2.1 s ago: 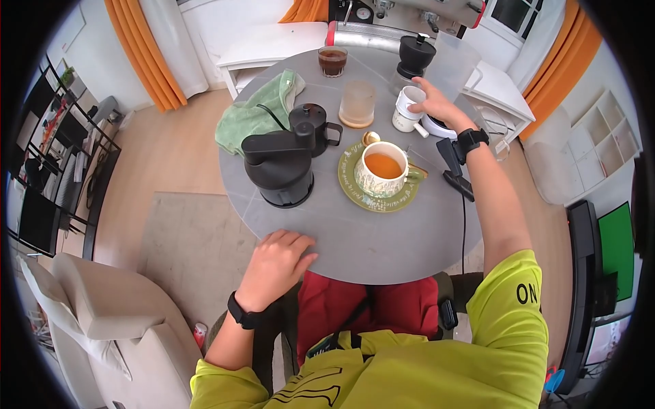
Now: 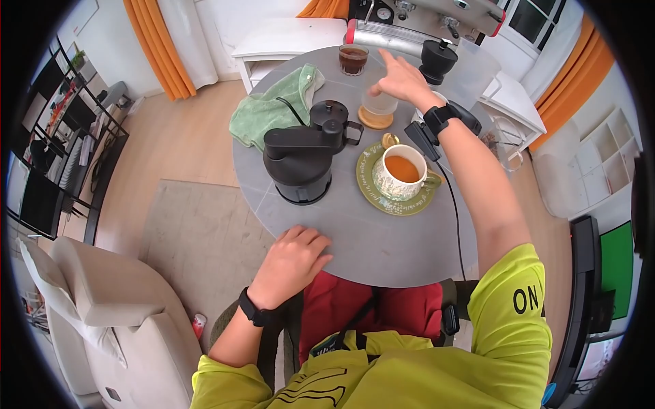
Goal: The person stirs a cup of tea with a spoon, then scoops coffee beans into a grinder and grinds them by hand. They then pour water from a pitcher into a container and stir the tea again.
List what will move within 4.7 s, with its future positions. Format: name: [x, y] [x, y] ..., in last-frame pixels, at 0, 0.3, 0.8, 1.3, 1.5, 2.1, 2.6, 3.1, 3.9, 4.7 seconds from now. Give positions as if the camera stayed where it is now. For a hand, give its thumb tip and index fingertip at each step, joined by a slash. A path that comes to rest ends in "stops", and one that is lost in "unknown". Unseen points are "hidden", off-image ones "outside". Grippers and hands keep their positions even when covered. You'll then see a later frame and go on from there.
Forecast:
white cup-shaped strainer: [436, 100] [436, 100] [436, 100] [436, 100] [436, 100] [436, 100] [436, 100] [430, 99] [384, 79] [386, 80]
right hand: [374, 93]/[383, 50] [375, 94]/[387, 51] [378, 94]/[390, 51] [377, 93]/[389, 53] [378, 98]/[388, 59] [372, 104]/[384, 66] [427, 96]/[438, 70] [425, 102]/[430, 69] [379, 83]/[383, 47] [434, 128]/[445, 128]

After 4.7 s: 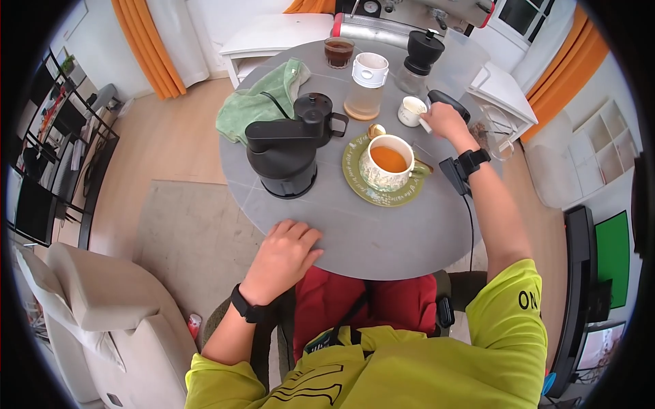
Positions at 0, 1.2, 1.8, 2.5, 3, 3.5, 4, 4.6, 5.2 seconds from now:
small white cup with straight handle: [412, 111] [403, 37] [387, 35] [384, 13] [380, 29] [412, 44] [416, 103] [412, 111] [411, 112]
right hand: [421, 118]/[433, 118] [417, 48]/[417, 61] [405, 47]/[413, 47] [401, 30]/[417, 29] [398, 44]/[411, 44] [427, 53]/[424, 66] [431, 108]/[424, 118] [425, 116]/[418, 127] [427, 97]/[438, 101]

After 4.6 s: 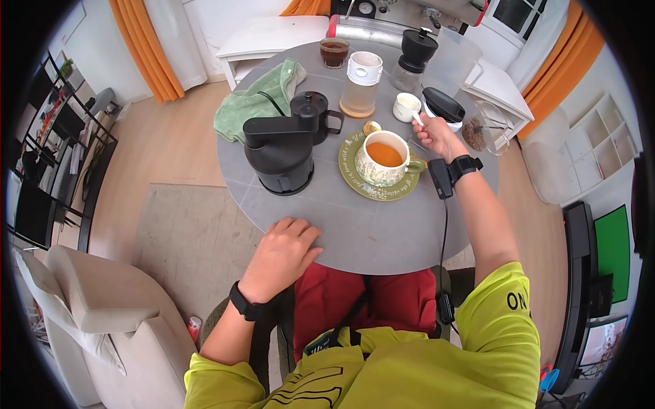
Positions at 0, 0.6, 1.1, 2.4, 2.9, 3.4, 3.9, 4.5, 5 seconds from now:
white cup-shaped strainer: [364, 67] [364, 67] [363, 67] [377, 52] [416, 90] stops
left hand: [317, 251]/[316, 235] [316, 251]/[315, 235] [315, 252]/[315, 236] [316, 251]/[315, 234] [316, 250]/[317, 234] [316, 248]/[315, 233] [317, 246]/[318, 231] [383, 182]/[384, 151] [372, 92]/[334, 78]
right hand: [420, 113]/[413, 123] [421, 94]/[432, 97] [357, 72]/[370, 42] [371, 53]/[392, 30] [411, 92]/[431, 70] [407, 93]/[427, 74] [479, 138]/[467, 147] [463, 191]/[454, 204] [462, 196]/[454, 209]

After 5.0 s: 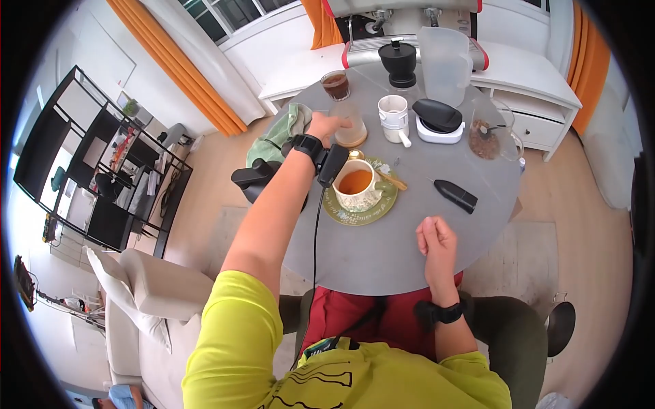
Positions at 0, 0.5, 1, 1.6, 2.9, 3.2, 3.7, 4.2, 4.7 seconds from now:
left hand: [352, 122]/[325, 114] [355, 125]/[328, 111] [357, 110]/[335, 106] [350, 113]/[329, 103] [353, 123]/[331, 109] [354, 126]/[331, 111] [346, 126]/[334, 103] [324, 205]/[321, 197] [326, 202]/[325, 190]

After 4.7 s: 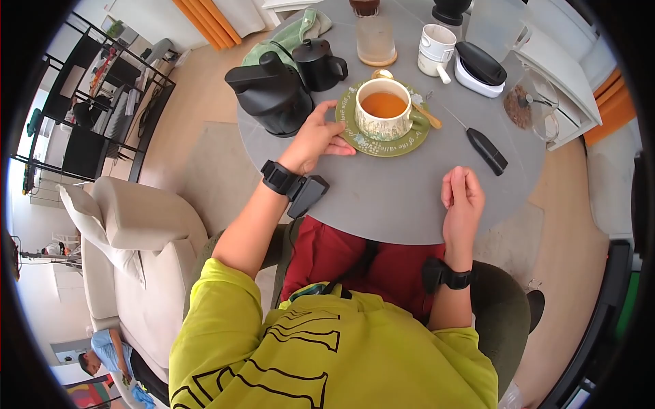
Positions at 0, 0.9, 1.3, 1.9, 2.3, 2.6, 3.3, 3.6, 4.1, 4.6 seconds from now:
green saucer with lettering: [383, 121] [371, 168] stops
floral teacup: [384, 109] [372, 161] stops
gold spoon: [414, 101] [414, 101] [414, 101] [425, 156] [448, 119] [405, 166] [400, 166] [382, 165] [402, 160] [384, 154]
left hand: [345, 122]/[342, 107] [329, 174]/[330, 154] [320, 177]/[327, 152] [322, 177]/[327, 147] stops
right hand: [458, 168]/[447, 181] [470, 162]/[455, 174] [459, 161]/[447, 169] [431, 171]/[429, 172] [478, 164]/[467, 158] [430, 173]/[423, 164] [404, 171]/[403, 167] [390, 168]/[384, 165] [407, 171]/[404, 166] [388, 168]/[384, 160]

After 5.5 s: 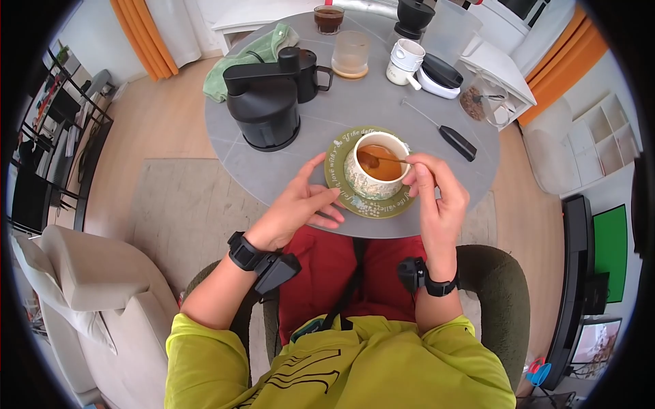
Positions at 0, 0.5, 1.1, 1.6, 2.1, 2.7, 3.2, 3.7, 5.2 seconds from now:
gold spoon: [387, 160] [406, 174] [391, 156] [397, 177] [403, 156] [387, 160] [401, 177] [398, 156] [387, 167]
right hand: [416, 166]/[410, 162] [436, 170]/[433, 170] [420, 169]/[416, 161] [430, 174]/[425, 172] [425, 168]/[424, 164] [419, 173]/[412, 165] [436, 177]/[433, 175] [423, 171]/[419, 165] [416, 178]/[413, 170]

